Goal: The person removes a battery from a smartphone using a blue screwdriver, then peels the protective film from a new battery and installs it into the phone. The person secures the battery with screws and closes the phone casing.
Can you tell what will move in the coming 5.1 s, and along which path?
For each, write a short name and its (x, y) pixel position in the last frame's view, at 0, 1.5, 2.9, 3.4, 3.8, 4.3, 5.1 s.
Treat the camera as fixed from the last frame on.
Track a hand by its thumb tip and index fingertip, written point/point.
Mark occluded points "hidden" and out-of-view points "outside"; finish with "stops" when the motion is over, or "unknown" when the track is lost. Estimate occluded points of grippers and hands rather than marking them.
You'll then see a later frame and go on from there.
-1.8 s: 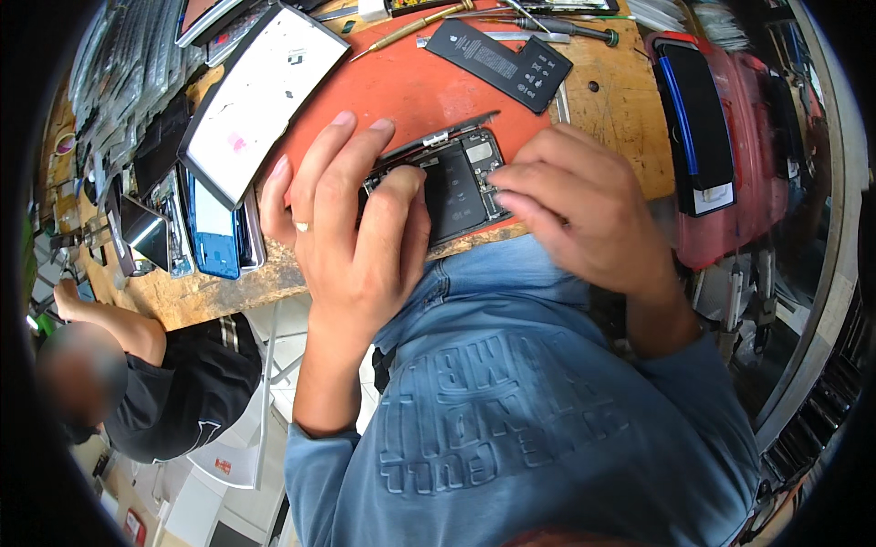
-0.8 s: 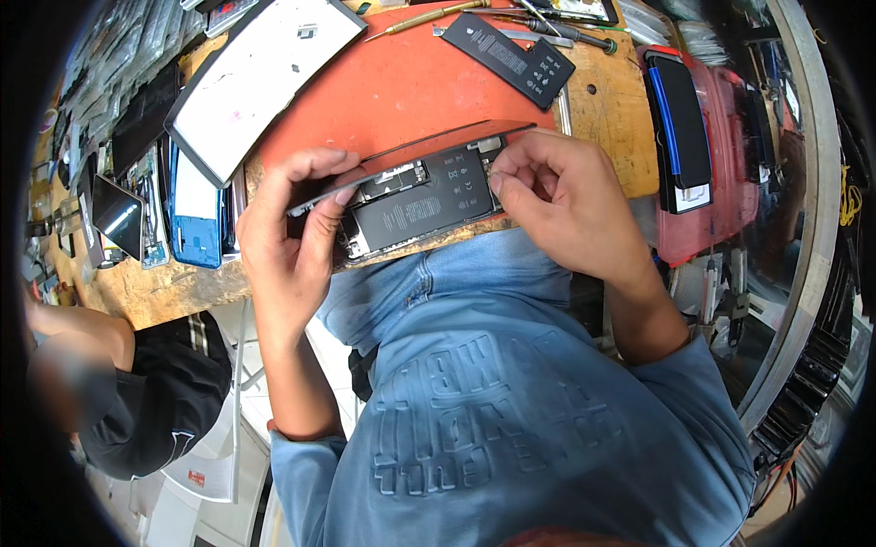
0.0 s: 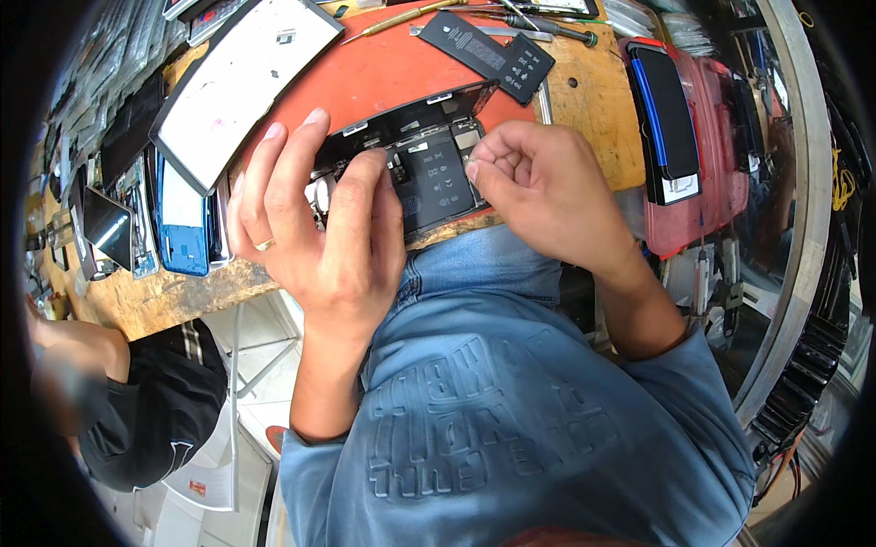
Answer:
opened black smartphone: (415, 171) (422, 153) (407, 159) (411, 154) (407, 153) (402, 151) (408, 148)
silver precision screwdriver: (517, 14) (517, 14) (529, 258) (524, 253) (524, 252) (519, 250) (531, 241)
left hand: (368, 177)/(373, 157) (437, 182)/(451, 181) (425, 191)/(436, 179) (428, 186)/(437, 176) stops
right hand: (478, 167)/(484, 172) (506, 174)/(497, 156) (480, 227)/(488, 207) (476, 230)/(485, 204) (475, 228)/(482, 202) (475, 230)/(480, 207) (484, 221)/(486, 201)

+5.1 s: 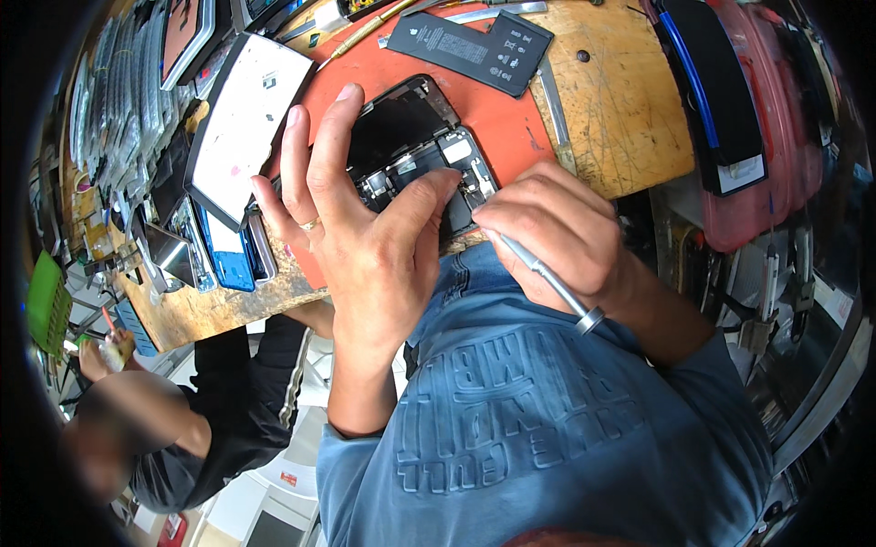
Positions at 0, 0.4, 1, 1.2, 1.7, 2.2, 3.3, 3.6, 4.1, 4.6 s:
opened black smartphone: (411, 161) (409, 159) (415, 159) (416, 162) (401, 185) (397, 180) stops
silver precision screwdriver: (530, 260) (485, 280) (533, 65) (555, 10) stops
left hand: (435, 195)/(443, 180) (436, 194)/(441, 180) (454, 196)/(448, 183) (456, 193)/(449, 185) (453, 229)/(440, 220) (449, 209)/(447, 191) (455, 232)/(458, 201) (453, 235)/(457, 201) (455, 217)/(453, 192) (446, 212)/(445, 189)
right hand: (496, 229)/(489, 212) (480, 240)/(476, 223) (542, 94)/(576, 93) (497, 112)/(490, 73) (445, 126)/(442, 105) (442, 134)/(435, 110) stops

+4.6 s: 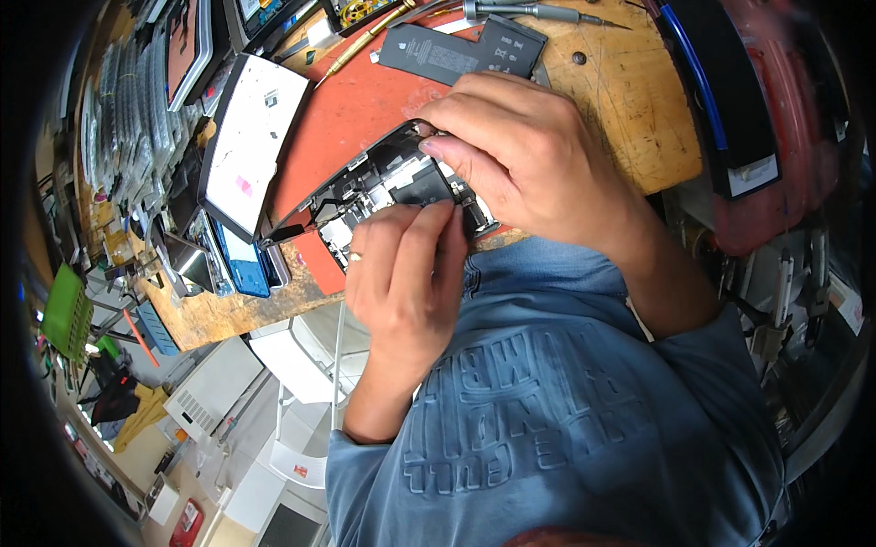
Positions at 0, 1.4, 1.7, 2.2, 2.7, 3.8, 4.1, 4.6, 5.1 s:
opened black smartphone: (393, 189) (391, 184) (391, 183) (393, 187) (393, 185) (430, 178) (419, 181) (419, 162) (414, 159)
silver precision screwdriver: (545, 12) (545, 12) (545, 12) (545, 12) (545, 12) (560, 21) (617, 38) (557, 164) (549, 244)
left hand: (449, 219)/(444, 199) (459, 217)/(454, 197) (454, 216)/(448, 196) (461, 228)/(457, 199) (440, 229)/(441, 201) (424, 207)/(418, 184) (416, 204)/(420, 189) (445, 185)/(434, 166) (445, 193)/(429, 170)
right hand: (434, 144)/(427, 120) (439, 141)/(433, 120) (436, 139)/(434, 119) (437, 136)/(433, 119) (438, 139)/(432, 121) (584, 45)/(592, 25) (575, 81)/(572, 47) (504, 187)/(512, 155) (492, 226)/(497, 214)

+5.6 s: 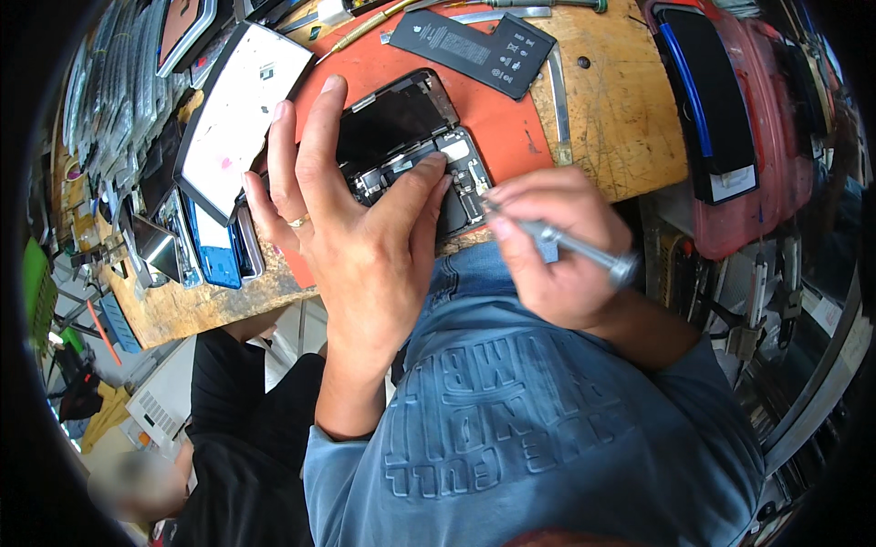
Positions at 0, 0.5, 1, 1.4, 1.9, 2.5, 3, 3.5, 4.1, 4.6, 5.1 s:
opened black smartphone: (408, 150) (415, 169) (416, 177) (417, 182) (411, 191) stops
silver precision screwdriver: (550, 234) (562, 192) (561, 191) (563, 186) (560, 191) (560, 191) (562, 191) (557, 195) (554, 194) (558, 185) (553, 192)
left hand: (431, 184)/(431, 165) (435, 209)/(441, 196) (446, 218)/(455, 203) (447, 217)/(456, 200) (447, 222)/(459, 206) (443, 225)/(455, 210) (442, 225)/(457, 216) (440, 226)/(456, 214) (438, 227)/(454, 214) (428, 238)/(452, 216) (427, 236)/(452, 216)
right hand: (497, 217)/(506, 206) (497, 191)/(510, 178) (505, 193)/(509, 177) (499, 186)/(511, 177) (507, 194)/(512, 178) (506, 192)/(512, 180) (497, 192)/(511, 184) (491, 195)/(507, 184) (486, 196)/(506, 184) (494, 186)/(506, 180) (490, 195)/(504, 181)

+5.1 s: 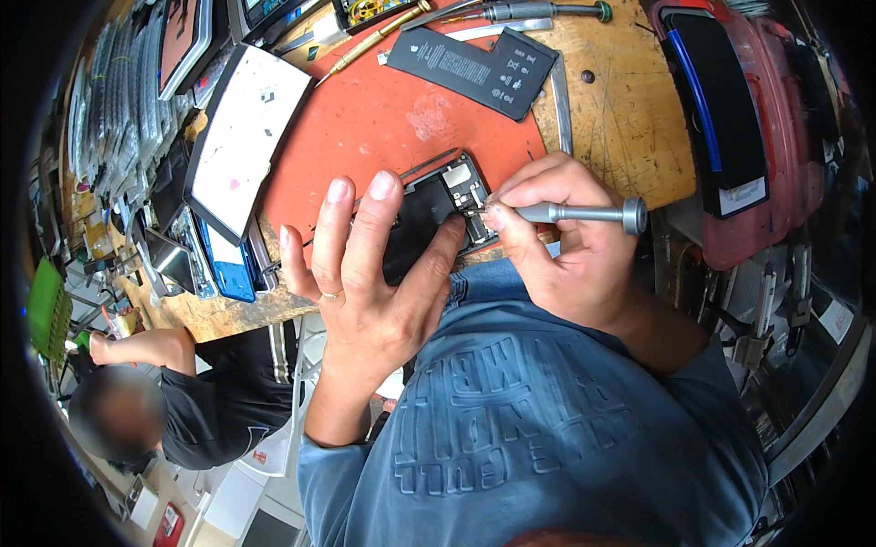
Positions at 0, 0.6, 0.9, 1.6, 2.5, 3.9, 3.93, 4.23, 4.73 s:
opened black smartphone: (413, 216) (415, 214) (412, 216) (393, 216) (402, 214) (410, 230) stops
silver precision screwdriver: (556, 212) (554, 211) (552, 207) (559, 200) (559, 204) (571, 61) stops
left hand: (433, 253)/(457, 234) (445, 242)/(459, 231) (443, 241)/(455, 231) (304, 247)/(246, 225) (313, 242)/(248, 220) (341, 246)/(296, 215) (343, 246)/(298, 216) (346, 249)/(298, 213) (356, 251)/(303, 216)

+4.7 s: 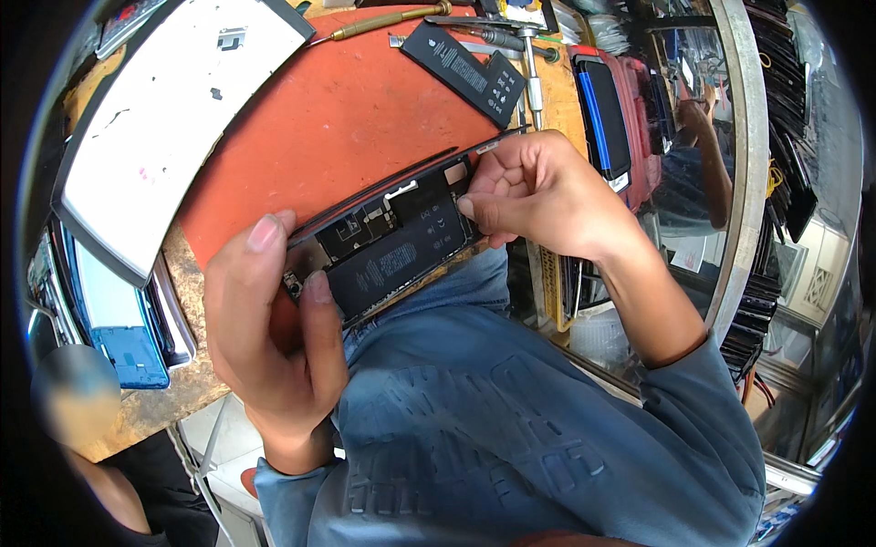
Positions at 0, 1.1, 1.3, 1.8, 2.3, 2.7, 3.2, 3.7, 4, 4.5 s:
opened black smartphone: (386, 235) (373, 217) (369, 214) (360, 214) (366, 229) (369, 244) (369, 233) (373, 220) (385, 233) (373, 233)
left hand: (308, 278)/(265, 224) (260, 256)/(231, 184) (250, 254)/(208, 184) (254, 252)/(200, 187) (253, 254)/(227, 188) (254, 263)/(246, 195) (235, 258)/(231, 186) (260, 276)/(229, 223) (304, 285)/(273, 252) (334, 326)/(313, 237)
right hand: (461, 210)/(470, 212) (464, 242)/(447, 178) (457, 287)/(448, 210) (462, 275)/(453, 206) (412, 256)/(406, 191) (421, 245)/(398, 193) (394, 313)/(353, 279) (394, 328)/(388, 316) (540, 188)/(541, 163) (490, 185)/(486, 167)

